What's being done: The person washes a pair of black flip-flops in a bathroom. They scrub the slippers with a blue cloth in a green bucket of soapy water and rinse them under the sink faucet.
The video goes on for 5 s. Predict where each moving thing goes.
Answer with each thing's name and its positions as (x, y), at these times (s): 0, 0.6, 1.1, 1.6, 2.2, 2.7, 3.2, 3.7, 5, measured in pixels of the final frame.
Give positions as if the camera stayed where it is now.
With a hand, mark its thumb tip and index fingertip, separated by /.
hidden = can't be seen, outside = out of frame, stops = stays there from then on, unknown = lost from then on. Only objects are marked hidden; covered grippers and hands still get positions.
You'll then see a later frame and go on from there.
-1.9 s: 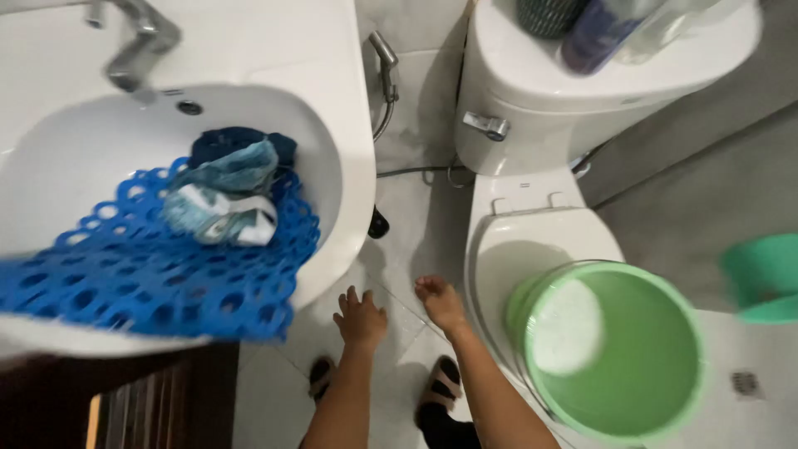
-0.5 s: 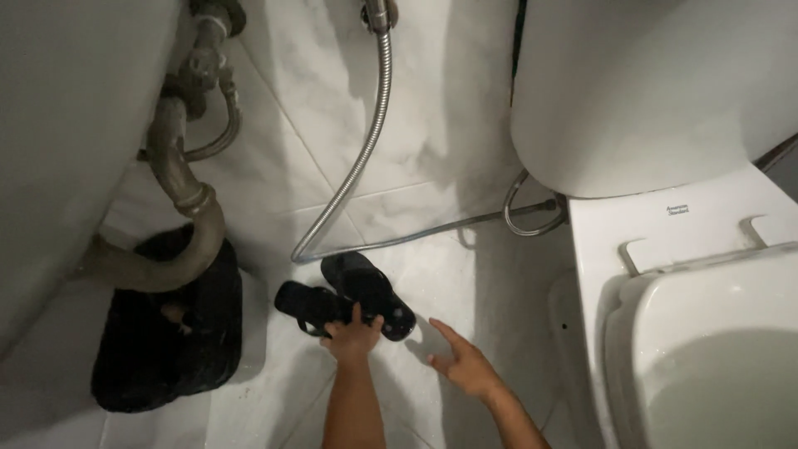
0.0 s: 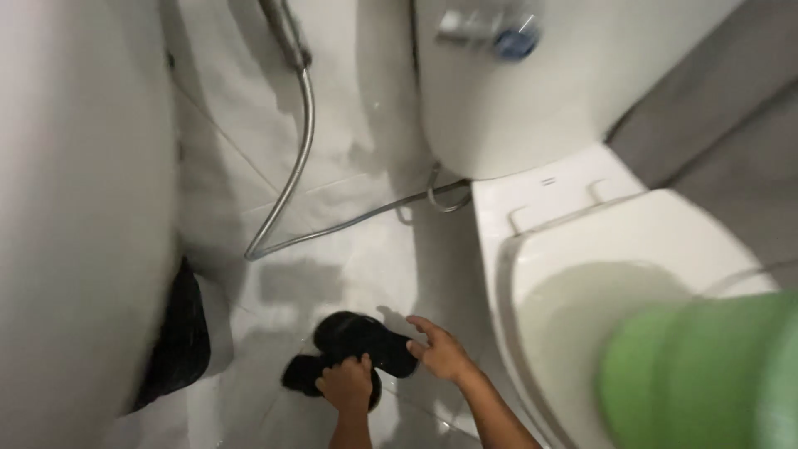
black flip-flop: (365, 342) outside outside outside hidden hidden hidden hidden outside
black flip-flop: (324, 379) (358, 432) (504, 275) (570, 240) (596, 242) stops
dark blue cloth: outside outside outside outside outside outside outside hidden (579, 387)
left hand: (364, 356)/(353, 377) outside/(333, 417) (658, 311)/(650, 274) outside unknown
right hand: (413, 346)/(409, 319) outside unknown

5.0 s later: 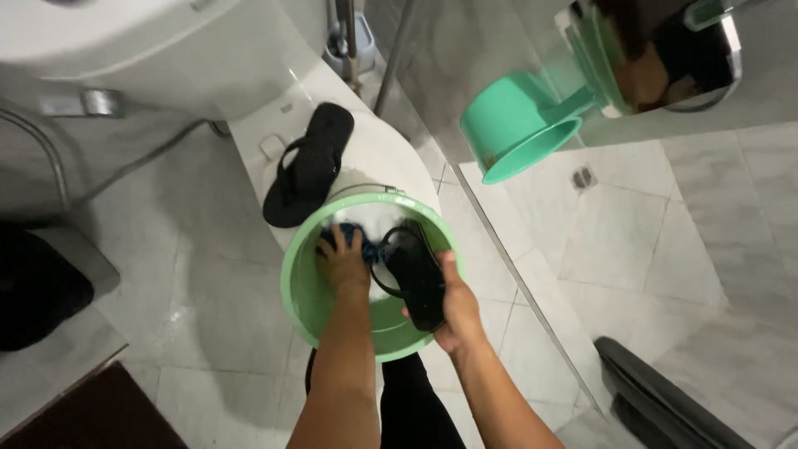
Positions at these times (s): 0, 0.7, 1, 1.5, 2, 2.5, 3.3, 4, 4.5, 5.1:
black flip-flop: (415, 273) (435, 285) (413, 261) (407, 256) (421, 277) (390, 251) (413, 285) (408, 283) (411, 282) (405, 280)
dark blue cloth: (348, 242) (426, 257) (436, 289) (435, 293) (384, 240) (451, 299) (377, 233) (363, 241) (382, 249) (376, 253)
left hand: (365, 265)/(357, 234) (442, 259)/(418, 251) (454, 298)/(434, 294) (439, 285)/(421, 295) (386, 228)/(373, 219) (451, 315)/(449, 293) (386, 246)/(371, 226) (373, 253)/(362, 235) (386, 237)/(383, 239) (374, 238)/(370, 252)
right hand: (449, 249)/(434, 252) (474, 259)/(445, 271) (472, 263)/(444, 262) (466, 260)/(445, 271) (435, 313)/(443, 277) (435, 318)/(432, 308) (422, 309)/(422, 287) stops

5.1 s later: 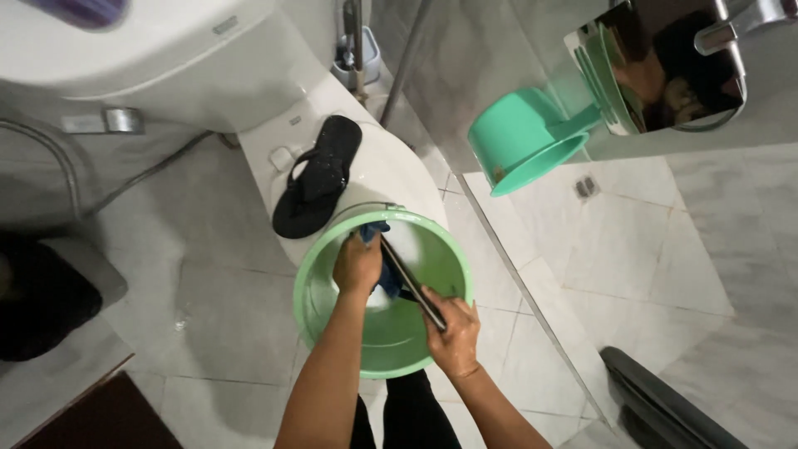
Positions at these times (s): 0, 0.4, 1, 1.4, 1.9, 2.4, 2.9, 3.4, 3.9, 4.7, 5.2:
black flip-flop: (410, 279) (405, 283) (390, 304) (380, 329) (446, 289) (485, 301) (418, 246) (415, 238) (415, 242) (415, 250) (412, 236)
dark blue cloth: (380, 253) (386, 272) (353, 279) (359, 271) (403, 270) (439, 278) (359, 207) (390, 300) (429, 242) (377, 223) (427, 234)
left hand: (378, 239)/(374, 252) (400, 290)/(389, 284) (376, 266)/(356, 262) (389, 318)/(382, 281) (434, 349)/(415, 272) (446, 380)/(442, 268) (364, 238)/(373, 211) (401, 330)/(398, 327) (454, 242)/(442, 228) (385, 229)/(388, 226) (449, 242)/(439, 235)
right hand: (426, 312)/(424, 289) (425, 312)/(425, 298) (412, 401)/(400, 346) (446, 293)/(444, 258) (472, 277)/(473, 258) (470, 327)/(494, 279) (414, 263)/(437, 255) (408, 255)/(425, 251) (421, 271)/(431, 263) (406, 265)/(424, 269) (420, 268)/(426, 270)

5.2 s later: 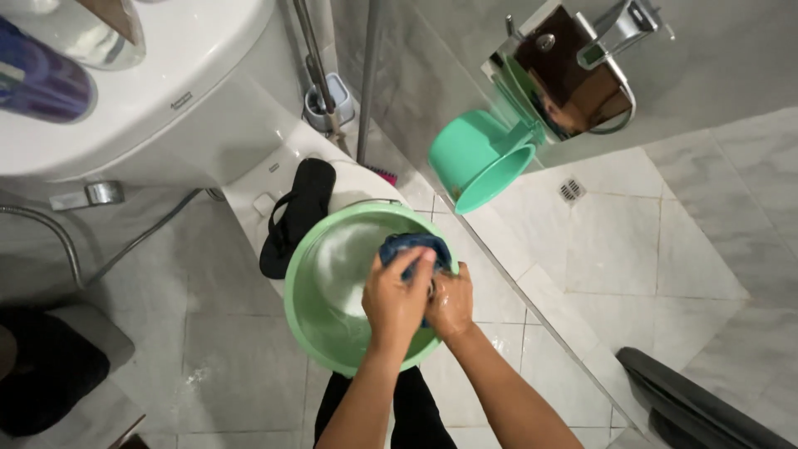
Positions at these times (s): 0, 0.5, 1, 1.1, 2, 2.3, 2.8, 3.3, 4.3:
black flip-flop: (408, 259) (405, 247) (403, 259) (396, 254) (388, 277) (398, 287) (418, 307) (425, 311) (411, 309)
dark blue cloth: (415, 254) (400, 265) (346, 245) (350, 245) (407, 305) (414, 288) (397, 278) (404, 280) (391, 268)
left hand: (436, 259)/(427, 253) (429, 279)/(428, 276) (367, 273)/(361, 241) (364, 278)/(365, 253) (414, 347)/(416, 319) (445, 280)/(437, 280) (399, 263)/(398, 270) (403, 265)/(385, 266) (390, 260)/(381, 256)
right hand: (422, 288)/(429, 289) (415, 294)/(424, 294) (405, 301)/(425, 232) (427, 293)/(410, 235) (451, 328)/(450, 295) (437, 330)/(441, 327) (418, 317)/(422, 295) (424, 318)/(430, 311) (416, 325)/(416, 307)

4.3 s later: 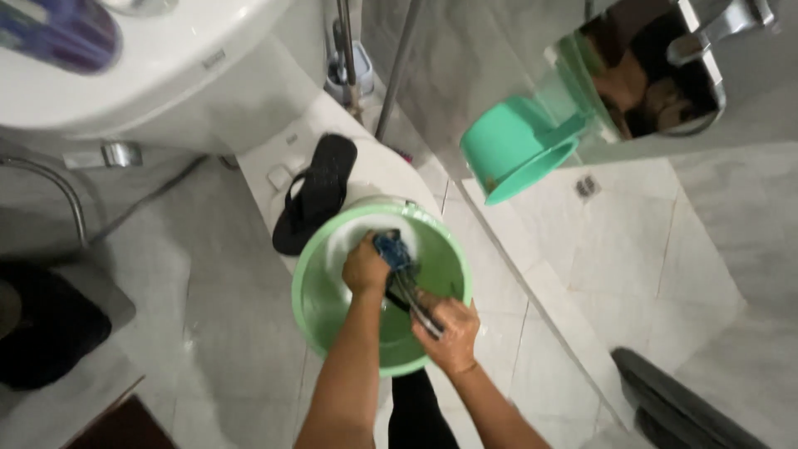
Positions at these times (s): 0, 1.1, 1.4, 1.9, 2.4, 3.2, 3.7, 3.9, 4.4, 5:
black flip-flop: (413, 299) (408, 304) (410, 317) (440, 340) (398, 348) (374, 342) (393, 282) (363, 258) (357, 250) (382, 267)
dark blue cloth: (391, 252) (385, 258) (362, 259) (373, 265) (342, 263) (348, 255) (341, 280) (315, 261) (328, 267) (352, 301)
left hand: (391, 244)/(381, 239) (370, 242)/(362, 246) (338, 250)/(343, 247) (343, 249)/(357, 250) (349, 249)/(352, 247) (384, 275)/(336, 236) (338, 277)/(335, 284) (353, 267)/(354, 263) (363, 286)/(362, 258) (359, 322)/(349, 307)
right hand: (415, 315)/(418, 298) (412, 322)/(413, 308) (414, 352)/(421, 330) (473, 378)/(487, 368) (412, 430)/(422, 379) (344, 370)/(345, 368) (373, 298)/(379, 285) (379, 310)/(373, 241) (341, 276)/(357, 223) (394, 289)/(380, 239)

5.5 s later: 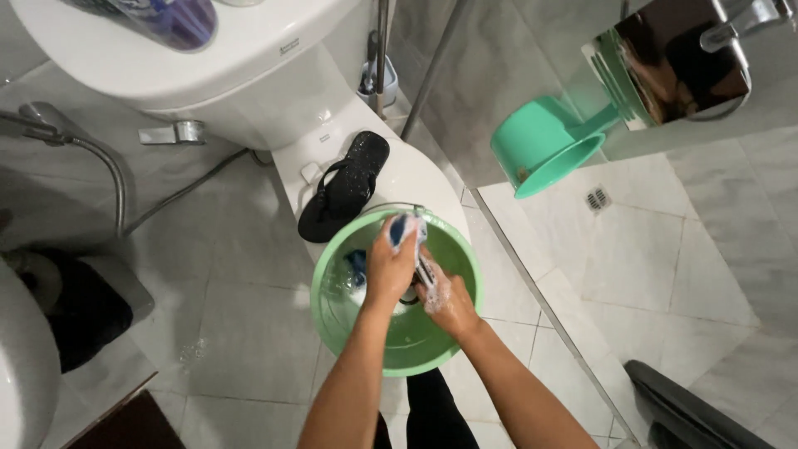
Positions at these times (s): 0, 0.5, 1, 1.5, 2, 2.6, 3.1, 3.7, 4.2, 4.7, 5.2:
black flip-flop: (421, 267) (417, 280) (424, 279) (440, 285) (447, 284) (449, 286) (450, 281) (450, 258) (429, 297) (432, 291) (436, 283)
dark blue cloth: (401, 234) (388, 255) (394, 251) (382, 275) (390, 275) (438, 282) (423, 268) (404, 248) (393, 277) (403, 294) (407, 258)
left hand: (421, 231)/(409, 216) (414, 252)/(404, 239) (403, 262)/(397, 239) (385, 299)/(372, 252) (386, 275)/(382, 256) (438, 289)/(439, 295) (437, 272)/(429, 286) (414, 242)/(405, 251) (378, 286)/(387, 253) (422, 352)/(437, 331) (421, 262)/(408, 271)
right hand: (415, 289)/(418, 268) (417, 300)/(420, 279) (424, 294)/(426, 276) (451, 298)/(461, 258) (465, 297)/(469, 280) (467, 301)/(460, 286) (467, 300)/(457, 284) (451, 258)/(470, 235) (466, 339)/(438, 342) (414, 354)/(464, 299) (445, 306)/(456, 285)

